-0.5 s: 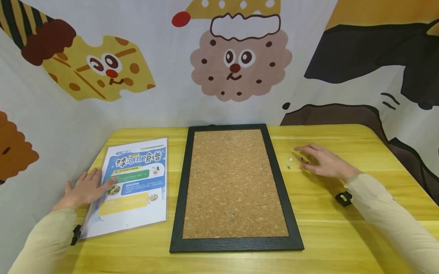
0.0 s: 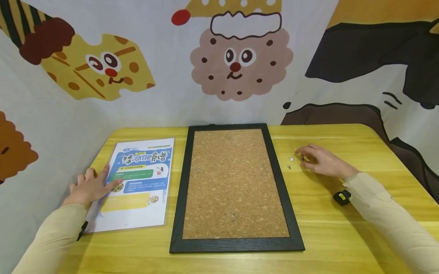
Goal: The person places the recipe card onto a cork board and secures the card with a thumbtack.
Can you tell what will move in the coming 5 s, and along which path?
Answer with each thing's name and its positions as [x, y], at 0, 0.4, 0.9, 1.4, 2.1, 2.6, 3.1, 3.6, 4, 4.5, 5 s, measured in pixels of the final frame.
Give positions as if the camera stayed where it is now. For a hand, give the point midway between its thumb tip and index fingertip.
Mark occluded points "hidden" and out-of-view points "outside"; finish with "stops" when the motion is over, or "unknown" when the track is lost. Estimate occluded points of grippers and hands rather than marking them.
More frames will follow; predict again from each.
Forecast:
laminated recipe card: [136, 182] [135, 182] [136, 182] [136, 183] [132, 181] [129, 173] [131, 163] [139, 156] [150, 146] [184, 149] [212, 152]
purple thumbtack: [302, 158] [302, 158] [303, 159] [302, 159] [304, 157] [304, 154] [303, 152] [297, 147] [292, 144] [292, 144] [280, 139]
left hand: [114, 172] [113, 173] [111, 175] [108, 177] [102, 171] [98, 156] [103, 139] [112, 129] [123, 115] [154, 119] [181, 123]
right hand: [300, 159] [301, 159] [303, 161] [303, 162] [303, 160] [304, 157] [303, 155] [299, 150] [294, 147] [292, 145] [280, 140]

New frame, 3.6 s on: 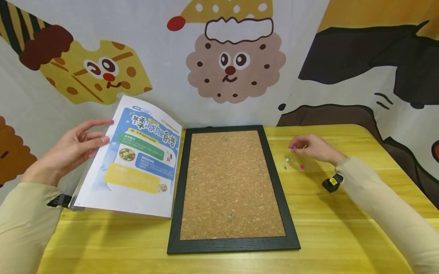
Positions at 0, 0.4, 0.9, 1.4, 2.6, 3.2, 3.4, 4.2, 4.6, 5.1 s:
laminated recipe card: [136, 158] [147, 148] [180, 150] [207, 153] [229, 169] [230, 176] stops
purple thumbtack: [292, 148] [288, 145] [287, 144] [276, 140] [260, 136] [256, 134] stops
left hand: [110, 131] [120, 118] [151, 121] [178, 126] [201, 157] [202, 167] [201, 168] [199, 163] [200, 167] [200, 167]
right hand: [294, 150] [289, 147] [287, 146] [275, 141] [260, 137] [256, 135] stops

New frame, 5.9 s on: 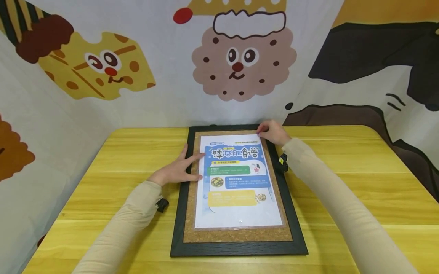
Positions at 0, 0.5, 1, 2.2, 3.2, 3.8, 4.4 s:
right hand: [260, 134] [260, 134] [260, 135] [259, 135] [260, 134] [270, 138] [284, 152]

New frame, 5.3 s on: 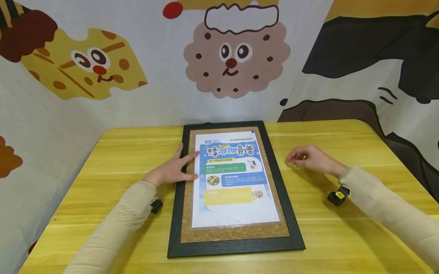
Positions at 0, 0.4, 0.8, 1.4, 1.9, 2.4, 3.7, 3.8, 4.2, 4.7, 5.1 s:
teal thumbtack: [288, 165] [288, 165] [286, 164] [286, 165] [285, 165] [286, 165] [278, 153] [276, 152] [268, 147] [256, 147] [249, 143]
right hand: [291, 162] [291, 165] [289, 165] [287, 166] [286, 167] [286, 165] [278, 154] [276, 153] [268, 148] [258, 149] [249, 145]

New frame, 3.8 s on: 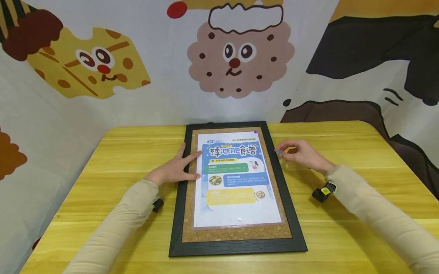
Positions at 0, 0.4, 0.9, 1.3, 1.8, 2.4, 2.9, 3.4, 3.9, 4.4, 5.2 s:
teal thumbtack: [279, 153] [271, 147] [259, 147] [251, 144] [238, 141] [222, 141] [212, 136] [205, 135] [202, 134] stops
right hand: [279, 153] [270, 149] [260, 149] [251, 145] [238, 142] [221, 141] [212, 135] [205, 134] [203, 134] stops

